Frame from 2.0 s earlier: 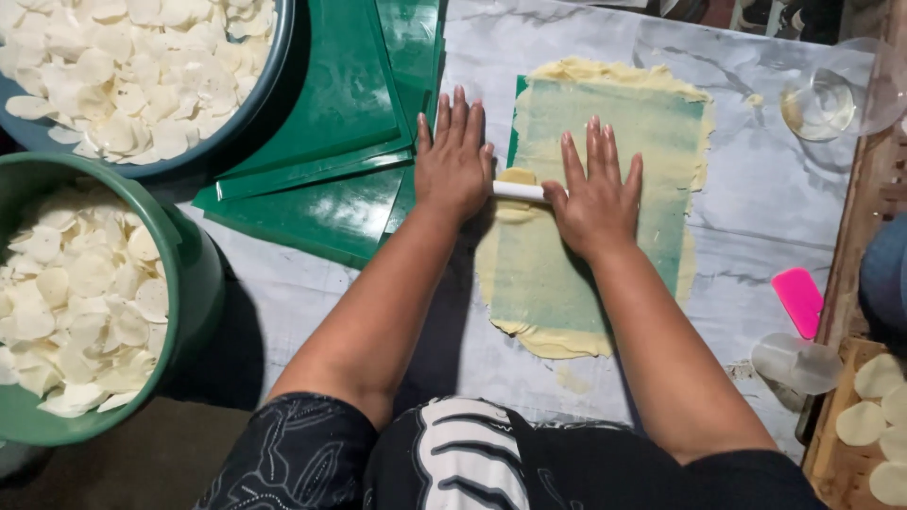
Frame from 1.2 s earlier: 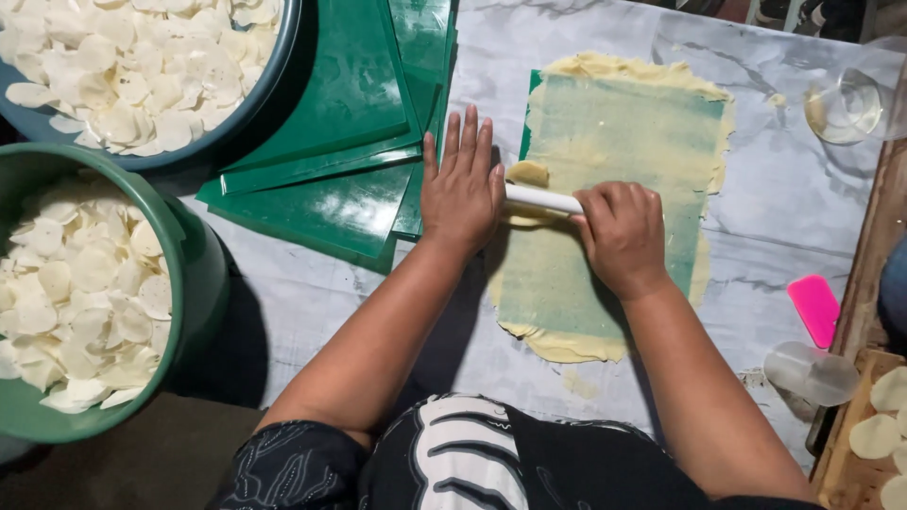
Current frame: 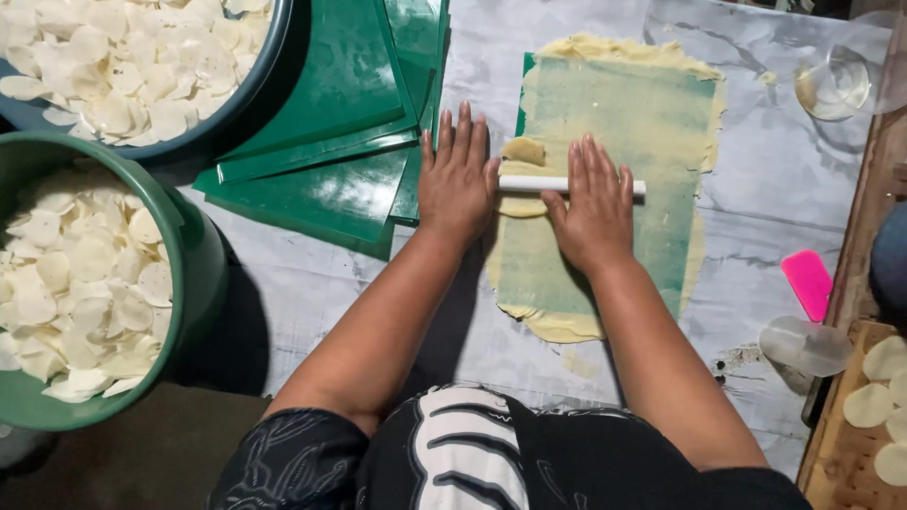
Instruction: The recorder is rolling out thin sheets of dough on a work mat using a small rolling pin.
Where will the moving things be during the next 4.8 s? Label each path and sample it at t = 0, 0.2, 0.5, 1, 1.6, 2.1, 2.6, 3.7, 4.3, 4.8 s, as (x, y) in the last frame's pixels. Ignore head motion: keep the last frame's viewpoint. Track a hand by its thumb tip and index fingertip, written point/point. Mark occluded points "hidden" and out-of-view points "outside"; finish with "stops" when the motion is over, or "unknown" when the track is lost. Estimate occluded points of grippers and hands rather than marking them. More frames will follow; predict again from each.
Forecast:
white rolling pin: (553, 184) (550, 235) (555, 198) (556, 216) (557, 164) (565, 141) (560, 152) (561, 142) (563, 134) (559, 86)
left hand: (500, 164)/(482, 121) (493, 240)/(481, 194) (504, 174)/(483, 132) (498, 204)/(482, 160) (500, 109)/(483, 61) (498, 78)/(486, 26) (493, 98)/(474, 56) (496, 100)/(482, 48) (505, 108)/(485, 59) (498, 34)/outside
right hand: (543, 196)/(575, 150) (547, 271)/(573, 225) (549, 202)/(581, 157) (547, 239)/(581, 193) (553, 139)/(580, 91) (572, 151)/(568, 122) (568, 160)/(563, 133) (563, 162)/(573, 115) (557, 145)/(589, 98) (557, 32)/outside

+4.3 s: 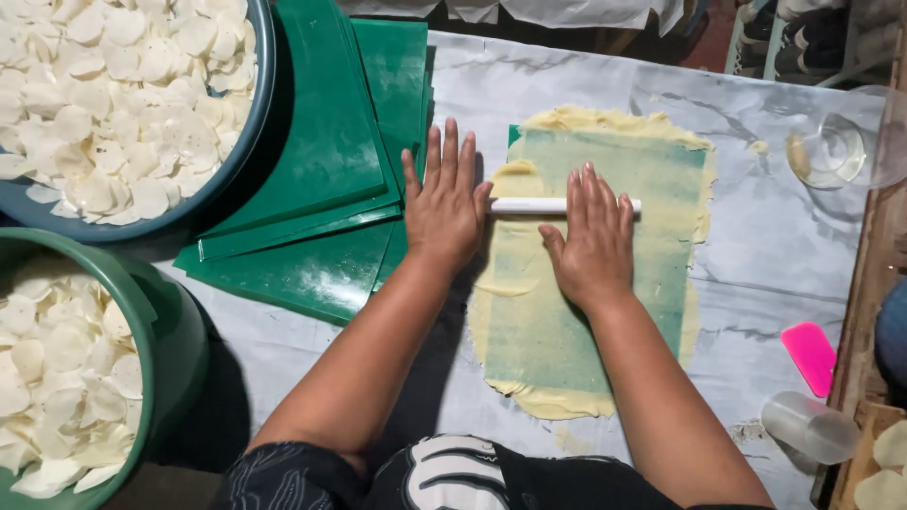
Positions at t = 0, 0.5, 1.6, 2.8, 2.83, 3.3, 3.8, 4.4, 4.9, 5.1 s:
white rolling pin: (547, 205) (542, 155) (541, 144) (546, 123) (545, 124) (548, 181) (546, 165) (540, 126) (544, 156) (547, 186)
left hand: (487, 179)/(466, 131) (479, 104)/(458, 59) (481, 98)/(463, 48) (480, 65)/(461, 14) (481, 64)/(460, 13) (489, 176)/(481, 133) (490, 142)/(474, 100) (489, 59)/(464, 14) (485, 153)/(478, 122) (496, 121)/(480, 93)
right hand: (540, 219)/(572, 169) (537, 107)/(569, 64) (539, 123)/(558, 82) (535, 79)/(568, 32) (534, 80)/(567, 30) (553, 203)/(565, 158) (539, 169)/(567, 121) (573, 129)/(569, 114) (588, 170)/(592, 151) (590, 156)/(608, 125)

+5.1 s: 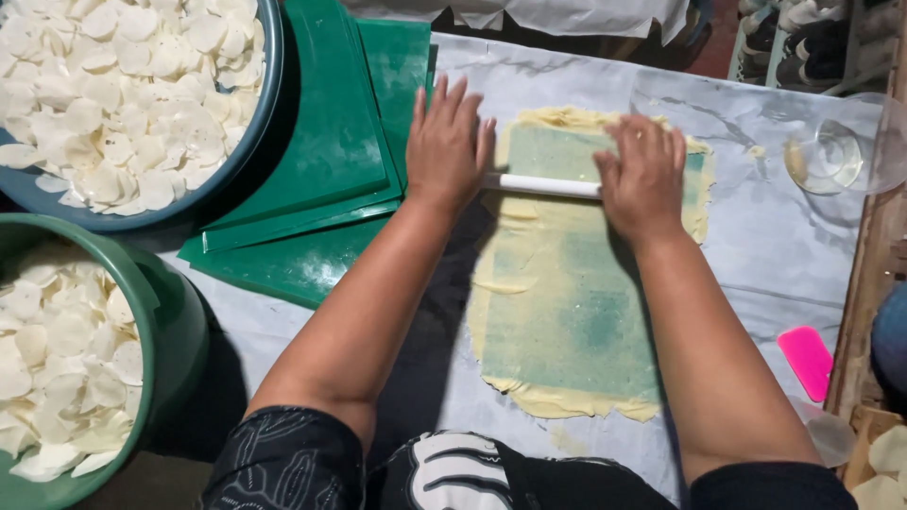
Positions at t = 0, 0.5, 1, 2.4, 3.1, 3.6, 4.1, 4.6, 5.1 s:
white rolling pin: (548, 187) (544, 219) (538, 222) (528, 320) (531, 280) (530, 324) (528, 340) (529, 366) (527, 355)
left hand: (499, 122)/(485, 94) (496, 178)/(479, 133) (492, 200)/(476, 159) (473, 288)/(464, 245) (481, 224)/(469, 176) (484, 260)/(470, 215) (488, 300)/(479, 255) (484, 356)/(477, 312) (483, 323)/(472, 278)
right hand: (591, 158)/(610, 128) (566, 208)/(595, 160) (563, 227)/(599, 184) (550, 312)/(578, 271) (563, 239)/(586, 195) (572, 278)/(605, 239) (551, 320)/(576, 278) (551, 378)/(570, 334) (552, 344)/(577, 300)

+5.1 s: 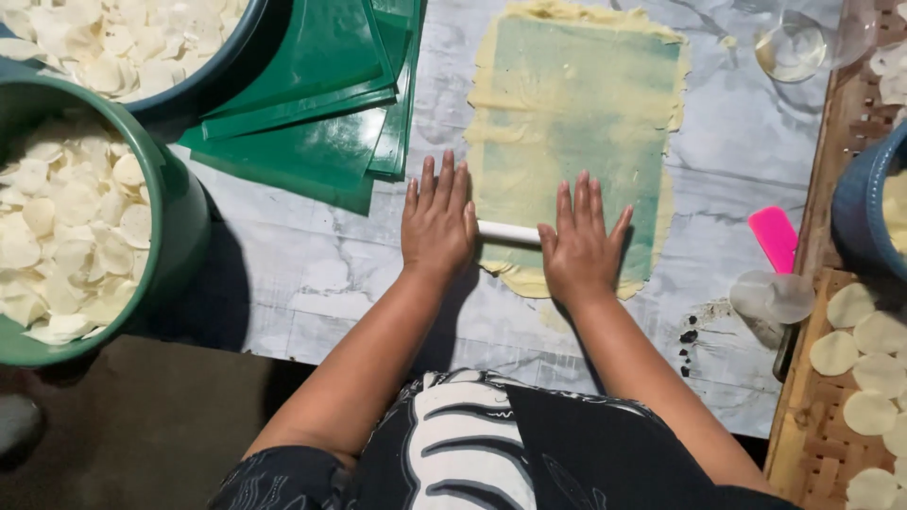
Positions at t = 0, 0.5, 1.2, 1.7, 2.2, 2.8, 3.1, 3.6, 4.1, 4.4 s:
white rolling pin: (516, 234) (515, 231) (518, 221) (516, 221) (506, 269) (594, 240) (592, 198) (595, 187) (573, 221) (603, 134)
left hand: (474, 201)/(463, 161) (477, 201)/(463, 163) (479, 188)/(460, 148) (478, 188)/(459, 148) (448, 279)/(461, 249) (550, 241)/(537, 199) (562, 164)/(543, 128) (566, 145)/(552, 101) (517, 215)/(530, 199) (554, 145)/(560, 115)
right hand: (539, 220)/(563, 179) (535, 221)/(560, 177) (536, 201)/(561, 159) (536, 199)/(555, 156) (553, 290)/(547, 260) (611, 262)/(640, 218) (621, 173)/(647, 133) (622, 155)/(640, 111) (622, 235)/(620, 214) (642, 156)/(656, 123)

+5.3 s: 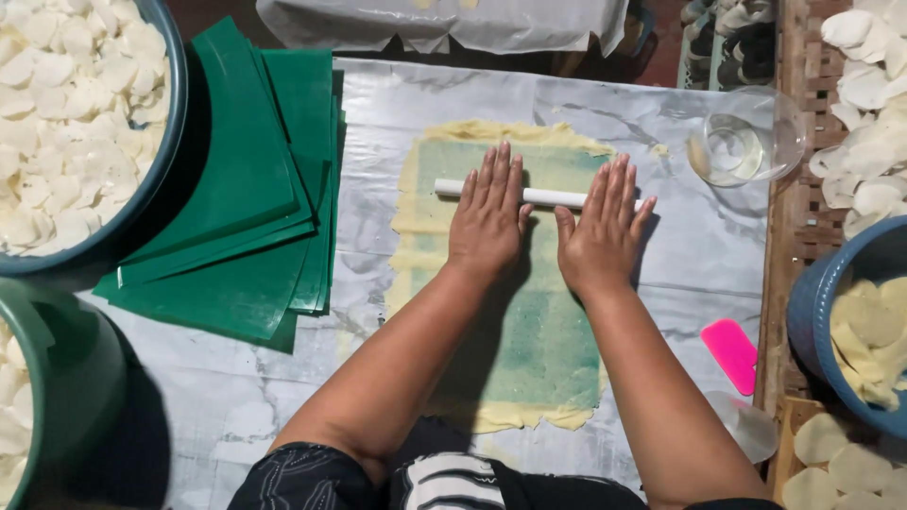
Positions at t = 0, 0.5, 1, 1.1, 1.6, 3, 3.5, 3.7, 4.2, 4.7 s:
white rolling pin: (531, 195) (533, 159) (495, 203) (494, 198) (486, 139) (470, 248) (470, 288) (489, 303) (479, 324) (480, 345)
left hand: (534, 204)/(519, 156) (535, 130)/(515, 79) (425, 202)/(432, 181) (419, 200)/(415, 167) (428, 90)/(402, 51) (416, 200)/(396, 156) (416, 246)/(395, 205) (415, 284)/(396, 242) (418, 281)/(399, 235) (424, 283)/(395, 237)
right hand: (555, 204)/(604, 164) (556, 121)/(589, 77) (528, 220)/(534, 186) (507, 217)/(533, 172) (510, 112)/(531, 83) (506, 221)/(535, 182) (491, 284)/(516, 236) (493, 320)/(522, 273) (496, 307)/(514, 259) (501, 304)/(526, 257)

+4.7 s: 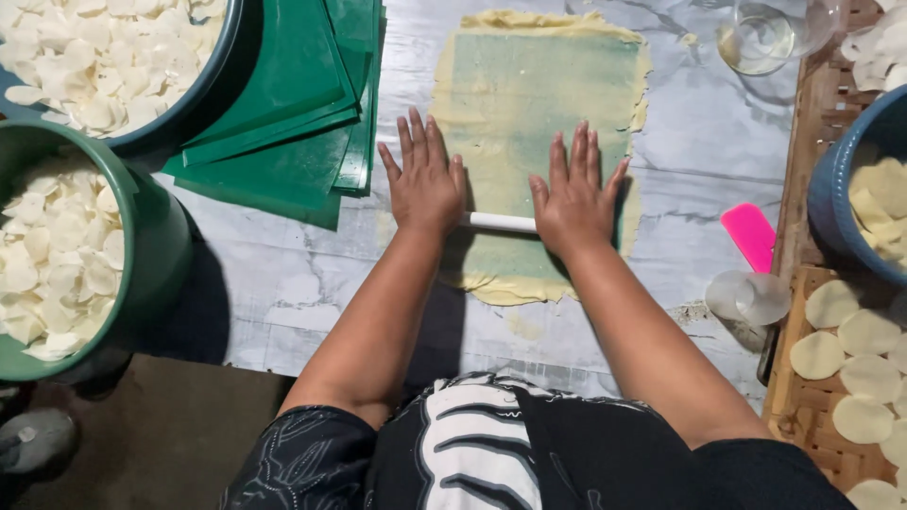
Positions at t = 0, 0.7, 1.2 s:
white rolling pin: (506, 222) (513, 286) (629, 243)
left hand: (457, 160)/(430, 116) (449, 289)/(455, 258) (467, 279)/(457, 233)
right hand: (528, 179)/(553, 138) (537, 312)/(523, 282) (623, 329)/(637, 292)

